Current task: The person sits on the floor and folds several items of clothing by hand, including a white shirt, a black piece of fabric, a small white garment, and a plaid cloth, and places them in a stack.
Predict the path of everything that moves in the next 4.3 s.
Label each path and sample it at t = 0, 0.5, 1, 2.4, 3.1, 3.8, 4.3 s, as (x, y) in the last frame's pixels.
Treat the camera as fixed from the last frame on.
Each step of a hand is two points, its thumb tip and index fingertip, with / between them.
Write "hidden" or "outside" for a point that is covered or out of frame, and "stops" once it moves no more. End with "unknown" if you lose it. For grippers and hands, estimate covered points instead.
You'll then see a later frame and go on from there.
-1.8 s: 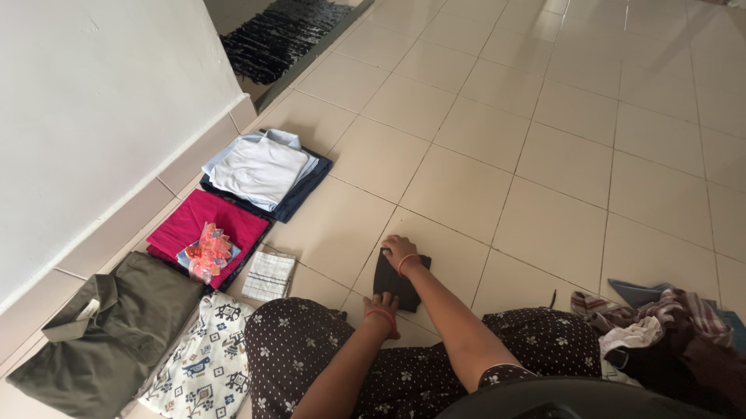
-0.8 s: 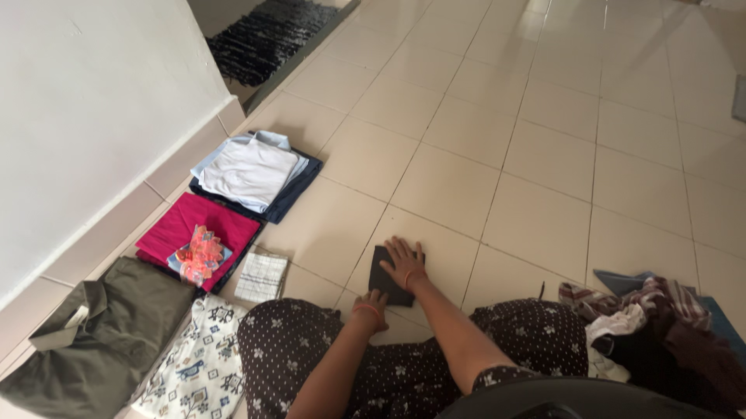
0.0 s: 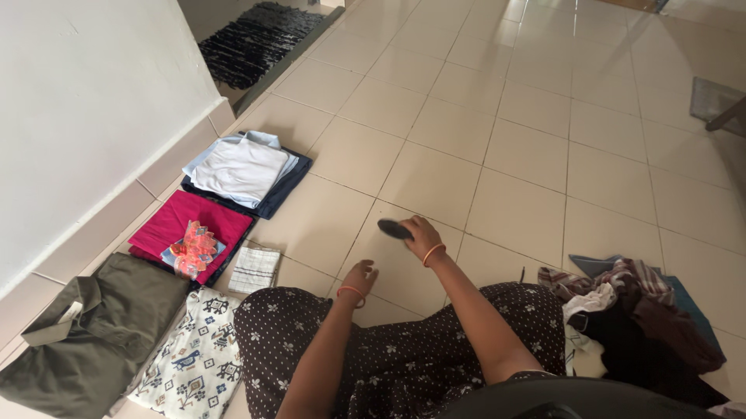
small black folded cloth: (395, 229) (398, 264) (399, 257) (399, 270) stops
left hand: (378, 273)/(373, 261) (385, 269)/(382, 267) (403, 257)/(387, 236) (294, 338)/(275, 317) (311, 318)/(327, 313) (284, 311)/(296, 307) (235, 299)/(242, 296)
right hand: (406, 240)/(404, 225) (412, 273)/(403, 265) (401, 258)/(410, 236) (406, 352)/(403, 343) (393, 352)/(380, 343) (387, 346)/(378, 341) (391, 330)/(378, 318)

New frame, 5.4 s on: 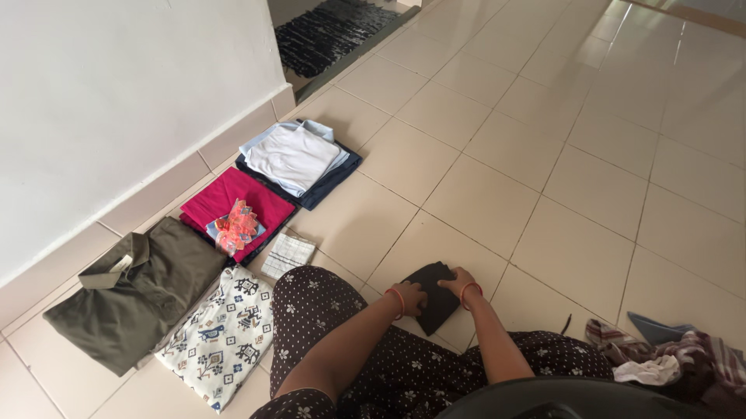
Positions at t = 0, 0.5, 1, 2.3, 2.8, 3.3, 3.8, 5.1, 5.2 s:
small black folded cloth: (432, 296) (438, 282) (430, 263) (438, 265) (438, 262) (436, 262) (403, 248) (225, 188) (222, 188)
left hand: (419, 316)/(424, 305) (421, 304)/(422, 293) (413, 264)/(400, 261) (417, 264)/(424, 270) (426, 276)/(423, 278) (429, 272)/(420, 275) (398, 241)/(384, 241) (208, 196)/(187, 183) (202, 191)/(185, 183)
right hand: (434, 281)/(450, 267) (447, 274)/(457, 265) (431, 293)/(422, 279) (423, 289)/(432, 275) (427, 279)/(431, 276) (446, 274)/(447, 264) (446, 281)/(449, 276) (441, 275)/(445, 271) (439, 275)/(443, 271)

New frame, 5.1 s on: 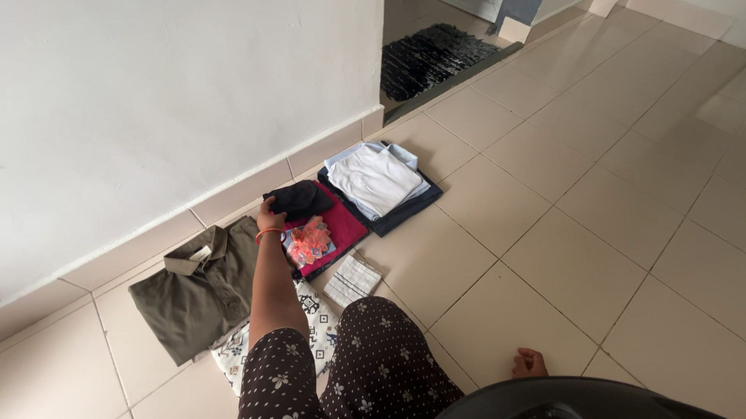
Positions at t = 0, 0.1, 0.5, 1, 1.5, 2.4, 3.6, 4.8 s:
left hand: (288, 209)/(273, 193) (285, 204)/(271, 193) (303, 229)/(288, 221) (314, 244)/(308, 226) (311, 228)/(314, 222) (326, 245)/(335, 225) (471, 366)/(478, 362) (469, 364)/(473, 364)
right hand: (515, 347)/(519, 343) (513, 346)/(517, 342) (513, 343)/(517, 340) (514, 346)/(516, 342) (514, 346)/(516, 343) (517, 348)/(517, 344) outside outside

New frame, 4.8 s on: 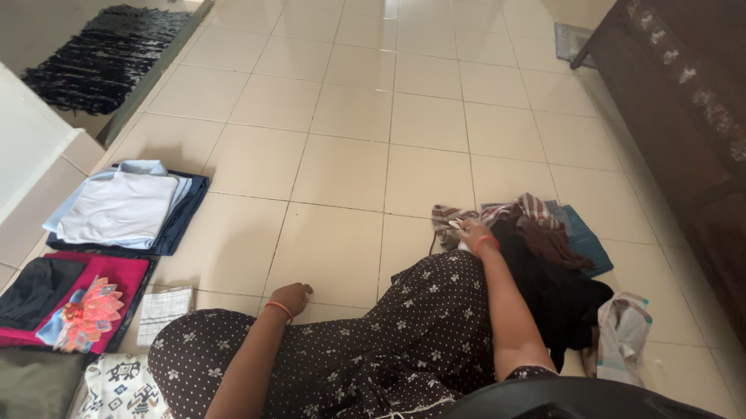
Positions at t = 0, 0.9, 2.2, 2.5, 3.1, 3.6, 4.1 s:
pale pink-white bra: (464, 235) (466, 235) (318, 245) (321, 245) (328, 261) (316, 260) (318, 258)
left hand: (305, 296)/(310, 292) (306, 297)/(309, 288) (313, 278)/(311, 256) (327, 274)/(326, 260) (330, 289)/(336, 280) (267, 253)/(266, 247) (272, 246)/(271, 243)
right hand: (451, 228)/(459, 220) (465, 244)/(471, 244) (344, 279)/(338, 268) (343, 270)/(329, 252) (345, 273)/(337, 263) (362, 244)/(365, 237) (386, 227)/(385, 224)

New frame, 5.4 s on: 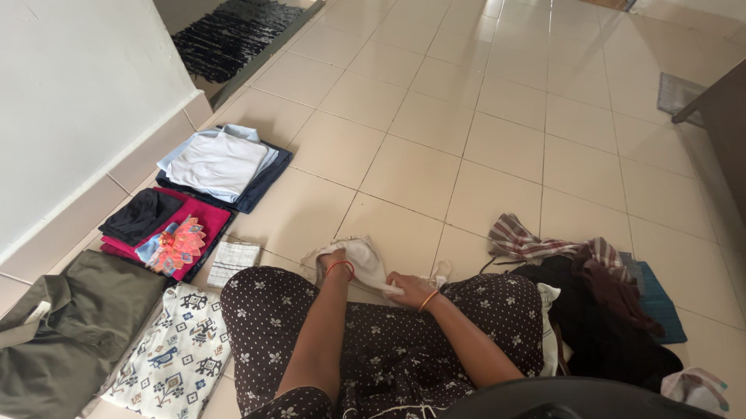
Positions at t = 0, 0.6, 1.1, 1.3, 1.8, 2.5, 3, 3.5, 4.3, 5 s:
pale pink-white bra: (366, 263) (365, 266) (371, 277) (375, 276) (365, 271) (364, 268) (368, 266) (369, 264) (365, 266) (418, 257)
left hand: (336, 238)/(337, 243) (280, 215)/(284, 217) (365, 258)/(375, 253) (371, 271)/(381, 267) (403, 275)/(393, 270) (399, 256)/(390, 250) (398, 250)/(393, 250) (411, 269)/(414, 266) (409, 272)/(411, 265) (393, 268)/(392, 254)
right hand: (389, 294)/(392, 284) (451, 251)/(444, 242) (423, 276)/(415, 271) (417, 274)/(407, 267) (412, 281)/(411, 272) (416, 261)/(411, 257) (428, 282)/(426, 277) (420, 262)/(419, 246) (416, 264)/(411, 253) (470, 203)/(469, 194)

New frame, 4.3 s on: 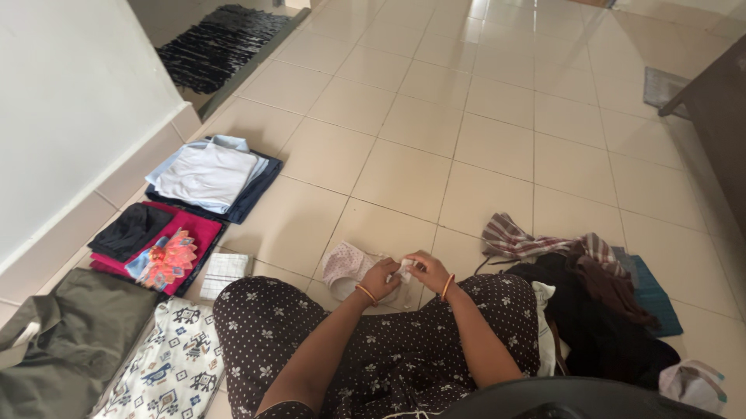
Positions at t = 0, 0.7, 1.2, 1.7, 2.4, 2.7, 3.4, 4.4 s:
pale pink-white bra: (356, 274) (408, 262) (395, 247) (381, 235) (361, 258) (363, 259) (362, 259) (359, 270)
left hand: (400, 278)/(402, 270) (383, 274)/(382, 260) (360, 256)/(356, 248) (344, 227)/(349, 218) (358, 253)/(359, 248) (357, 280)/(370, 269) (367, 264)/(354, 274) (357, 262)/(353, 263)
right hand: (407, 269)/(402, 258) (456, 206)/(455, 197) (483, 211)/(484, 205) (461, 218)/(459, 213) (387, 312)/(384, 306) (393, 308)/(387, 301) (386, 288)/(382, 283) (377, 317)/(373, 311)

